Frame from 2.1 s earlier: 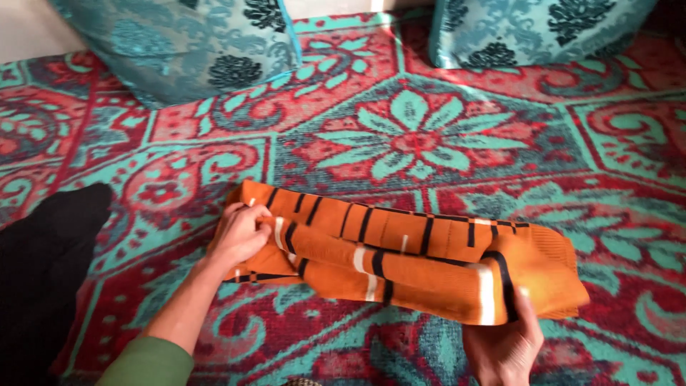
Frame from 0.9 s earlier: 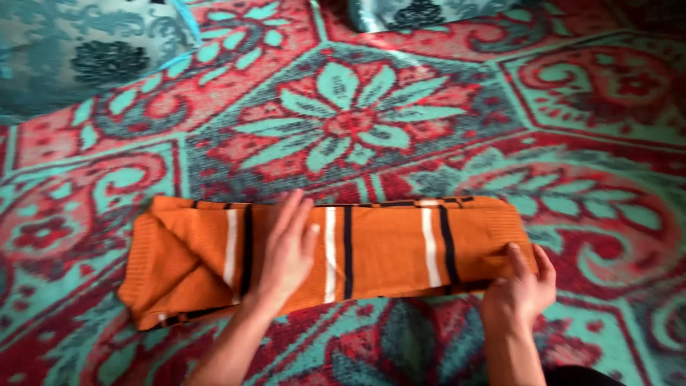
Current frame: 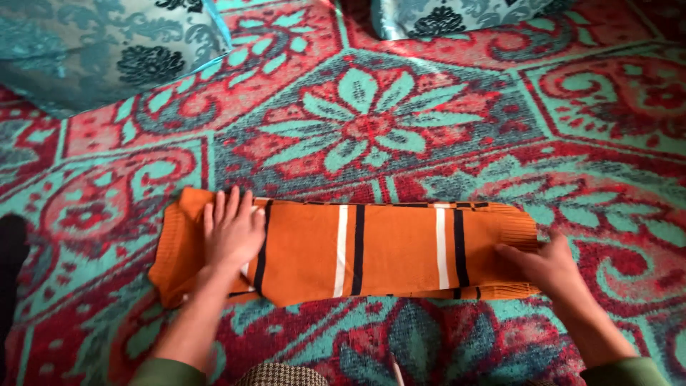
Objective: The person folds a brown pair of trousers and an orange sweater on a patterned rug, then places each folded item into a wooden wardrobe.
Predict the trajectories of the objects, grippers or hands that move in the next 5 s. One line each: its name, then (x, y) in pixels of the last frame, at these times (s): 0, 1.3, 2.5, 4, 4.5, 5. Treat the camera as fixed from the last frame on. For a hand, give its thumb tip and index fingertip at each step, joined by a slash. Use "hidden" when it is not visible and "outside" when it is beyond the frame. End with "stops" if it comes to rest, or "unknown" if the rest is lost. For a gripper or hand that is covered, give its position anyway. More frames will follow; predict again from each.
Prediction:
orange sweater with black and white stripes: (348, 251) (296, 246) (391, 258) (315, 258) (290, 264) (315, 276)
left hand: (265, 216)/(254, 195) (348, 240)/(335, 219) (365, 256)/(374, 240) (271, 248)/(270, 238) (216, 277)/(240, 260) (313, 279)/(308, 245)
right hand: (490, 252)/(537, 237) (368, 241)/(381, 199) (479, 249)/(506, 239) (306, 271)/(319, 239) (279, 351)/(271, 342) (327, 288)/(324, 242)

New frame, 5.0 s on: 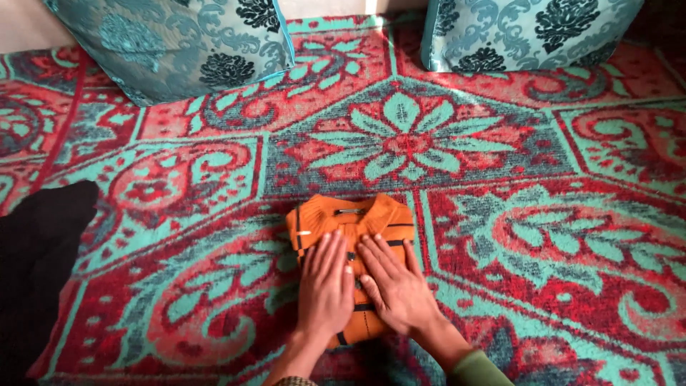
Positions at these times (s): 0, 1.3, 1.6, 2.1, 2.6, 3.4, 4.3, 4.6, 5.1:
orange sweater with black and white stripes: (352, 266) (353, 261) (351, 257) (352, 265) (346, 265) (239, 203) hidden hidden hidden
left hand: (349, 269)/(347, 238) (320, 270)/(313, 261) (350, 281)/(347, 247) (326, 263)/(307, 239) (314, 254)/(326, 254) (179, 219)/(197, 210) unknown
right hand: (363, 276)/(364, 236) (393, 284)/(403, 275) (362, 316)/(365, 269) (390, 255)/(410, 236) (388, 277)/(386, 269) (273, 209)/(287, 202) unknown

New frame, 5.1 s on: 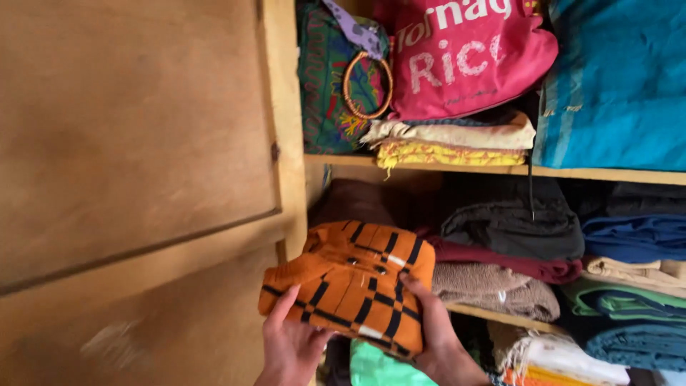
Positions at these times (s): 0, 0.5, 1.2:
orange sweater with black and white stripes: (352, 284) (362, 196) (360, 210)
left hand: (299, 285)/(313, 272) (338, 183)/(333, 191) (370, 185)/(370, 186)
right hand: (404, 274)/(383, 279) (393, 184)/(402, 196) (362, 193)/(367, 194)

